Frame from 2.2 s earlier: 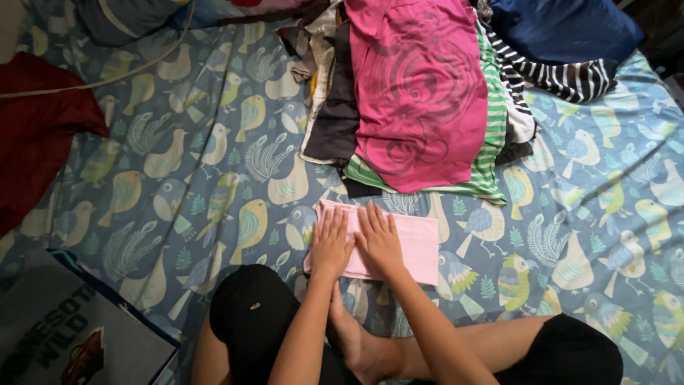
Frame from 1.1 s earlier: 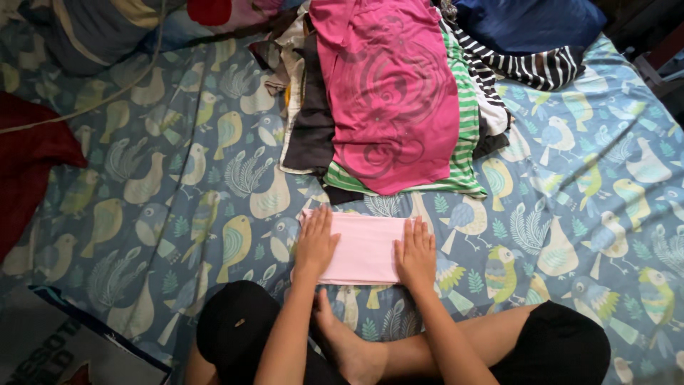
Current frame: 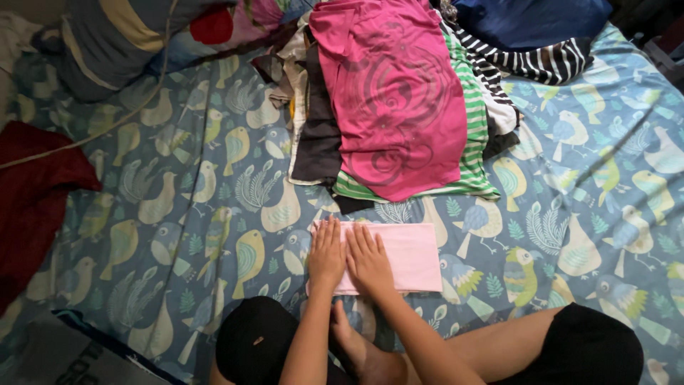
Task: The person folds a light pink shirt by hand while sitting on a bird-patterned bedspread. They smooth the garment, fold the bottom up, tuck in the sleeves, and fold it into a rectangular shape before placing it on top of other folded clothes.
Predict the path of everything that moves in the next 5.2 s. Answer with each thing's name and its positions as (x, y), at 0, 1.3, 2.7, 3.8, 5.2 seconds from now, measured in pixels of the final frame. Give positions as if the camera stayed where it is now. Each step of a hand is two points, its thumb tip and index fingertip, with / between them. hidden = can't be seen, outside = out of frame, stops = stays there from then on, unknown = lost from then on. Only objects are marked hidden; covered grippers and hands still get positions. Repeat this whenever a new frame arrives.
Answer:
left hand: (344, 242)/(336, 220) (361, 239)/(355, 212) (350, 254)/(333, 230) (366, 253)/(351, 227) (341, 244)/(329, 222)
right hand: (348, 257)/(351, 231) (413, 248)/(425, 225) (356, 249)/(357, 222) (406, 242)/(418, 220) (349, 263)/(351, 235)

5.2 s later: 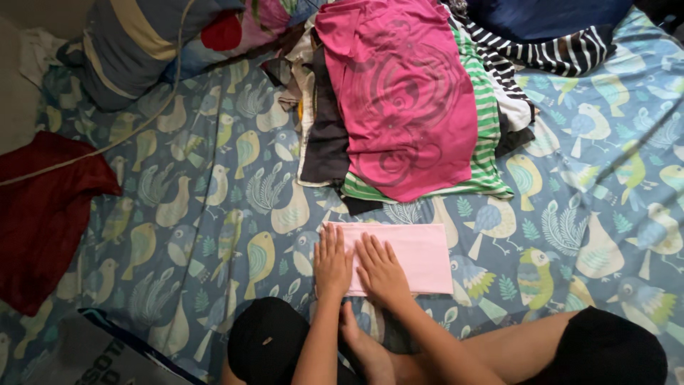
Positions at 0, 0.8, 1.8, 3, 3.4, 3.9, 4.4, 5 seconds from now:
light pink shirt: (387, 259) (387, 259) (387, 259) (387, 259) (387, 259) (387, 259) (375, 256) (398, 245)
left hand: (351, 249)/(338, 226) (366, 250)/(353, 226) (357, 248)/(342, 224) (353, 250)/(338, 224) (412, 268)/(404, 238) (340, 252)/(327, 227) (335, 264)/(339, 264) (339, 208)/(372, 202)
right hand: (359, 269)/(360, 241) (418, 244)/(426, 220) (379, 268)/(383, 239) (412, 248)/(423, 224) (411, 253)/(422, 230) (410, 253)/(421, 229) (414, 246)/(421, 239) (401, 304)/(390, 290)

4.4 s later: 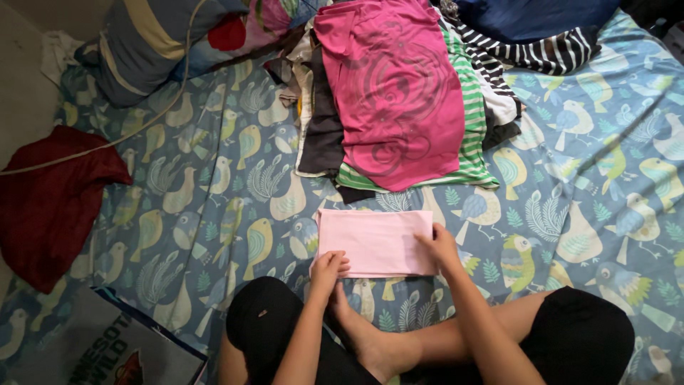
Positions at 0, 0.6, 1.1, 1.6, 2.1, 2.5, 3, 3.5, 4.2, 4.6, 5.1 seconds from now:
light pink shirt: (376, 243) (392, 223) (397, 251) (394, 255) (388, 246) (390, 249) (393, 250) (393, 250) (393, 250) (384, 255) (385, 255)
left hand: (340, 254)/(344, 255) (341, 197)/(373, 192) (368, 247)/(372, 248) (368, 249)/(370, 251) (363, 242)/(358, 242) (357, 238)/(344, 230) (393, 264)/(375, 241) (387, 261)/(370, 242) (386, 263)/(368, 244) (366, 272)/(350, 264) (366, 271)/(360, 263)
right hand: (417, 236)/(424, 230) (397, 283)/(386, 269) (399, 308)/(395, 288) (391, 242)/(398, 216) (401, 253)/(412, 227) (404, 251)/(413, 226) (396, 263)/(406, 237) (391, 236)/(403, 210) (398, 241)/(410, 216) (406, 263)/(415, 243) (412, 271)/(413, 264)

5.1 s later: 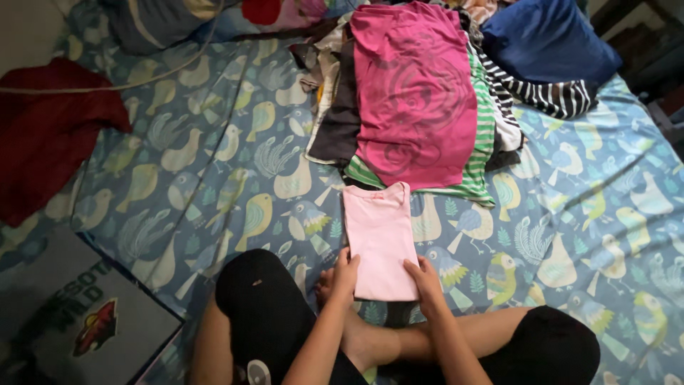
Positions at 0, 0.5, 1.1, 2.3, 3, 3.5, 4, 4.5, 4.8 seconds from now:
light pink shirt: (381, 244) (352, 278) (152, 357) (113, 338) (120, 334) (121, 336) (86, 355) stops
left hand: (359, 255)/(354, 247) (317, 267)/(320, 247) (90, 368)/(88, 337) outside outside outside outside (92, 380)/(54, 376) outside
right hand: (406, 263)/(407, 258) (377, 266)/(376, 258) (163, 327)/(160, 312) (197, 332)/(205, 328) (204, 334)/(212, 327) (204, 335)/(216, 326) (167, 330)/(165, 306) (153, 338)/(152, 307) (165, 343)/(163, 310)

